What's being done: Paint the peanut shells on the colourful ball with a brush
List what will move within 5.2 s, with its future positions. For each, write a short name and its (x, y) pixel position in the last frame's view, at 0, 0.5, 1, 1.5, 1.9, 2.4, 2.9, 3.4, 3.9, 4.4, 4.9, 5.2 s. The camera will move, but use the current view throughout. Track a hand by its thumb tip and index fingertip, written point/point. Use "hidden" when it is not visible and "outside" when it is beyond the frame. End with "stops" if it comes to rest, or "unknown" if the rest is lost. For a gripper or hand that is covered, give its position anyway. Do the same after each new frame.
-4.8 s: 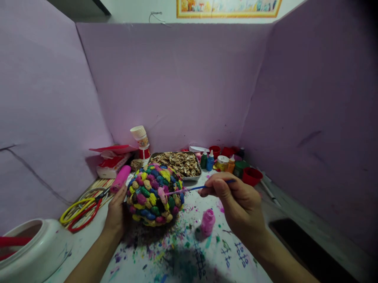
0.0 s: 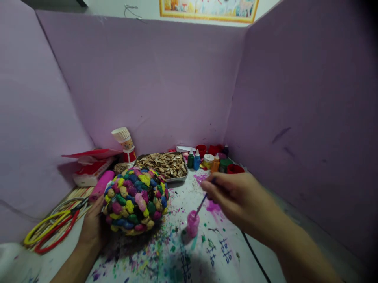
thin blue paintbrush: (202, 202) (183, 188) (175, 196) (176, 197) (176, 193) (178, 195) (174, 195) (186, 184) (178, 178) (175, 176) (187, 161) (227, 172)
left hand: (112, 198)/(114, 188) (110, 197)/(114, 189) (109, 197)/(114, 187) (108, 198)/(114, 188) (110, 198)/(115, 187) (111, 196)/(116, 187) (111, 197)/(115, 187) (109, 198)/(115, 187) (109, 198)/(115, 188) (114, 198)/(118, 186) (118, 198)/(122, 190) (117, 200)/(121, 190)
right hand: (202, 185)/(216, 205) (197, 178)/(190, 190) (186, 188)/(179, 197) (186, 188)/(179, 199) (190, 185)/(182, 193) (192, 184)/(182, 194) (191, 193)/(180, 201) (197, 186)/(187, 188) (174, 194)/(167, 181) (171, 200)/(166, 183) (198, 173)/(185, 165) (250, 154)/(234, 172)

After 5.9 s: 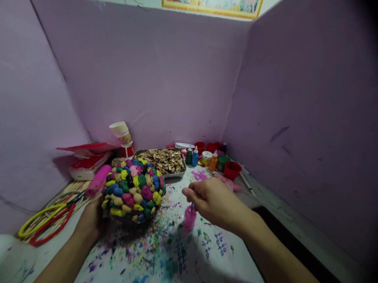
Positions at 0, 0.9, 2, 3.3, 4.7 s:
thin blue paintbrush: (193, 205) (201, 200) (182, 177) (181, 179) (181, 186)
right hand: (184, 190)/(199, 208) (202, 176)/(213, 197) (198, 171)/(188, 184) (195, 175)/(187, 189) (194, 181)/(187, 195)

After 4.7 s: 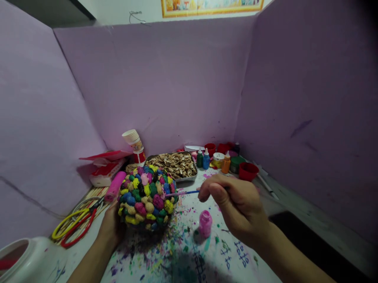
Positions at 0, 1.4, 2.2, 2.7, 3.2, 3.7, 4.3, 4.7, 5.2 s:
thin blue paintbrush: (194, 192) (195, 187) (224, 193) (207, 211) (216, 179) (192, 187) stops
right hand: (208, 187)/(201, 201) (210, 184)/(202, 198) (229, 169)/(238, 197) (203, 206)/(217, 220) (231, 161)/(225, 180) (207, 177)/(198, 191) (205, 181)/(199, 197) stops

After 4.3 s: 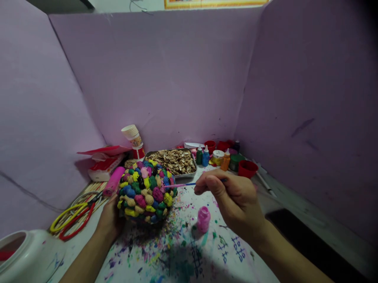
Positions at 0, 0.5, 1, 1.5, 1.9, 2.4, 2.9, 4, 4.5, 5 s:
thin blue paintbrush: (193, 184) (191, 186) (192, 184) (195, 184) (194, 185) (195, 186) (196, 180) (170, 220) (194, 204) (192, 199)
right hand: (205, 177)/(198, 193) (204, 181)/(197, 194) (205, 178)/(199, 193) (210, 176)/(203, 192) (207, 178)/(201, 193) (211, 180)/(203, 195) (210, 177)/(201, 190) (163, 269)/(170, 253) (219, 214)/(203, 224) (210, 200)/(201, 213)

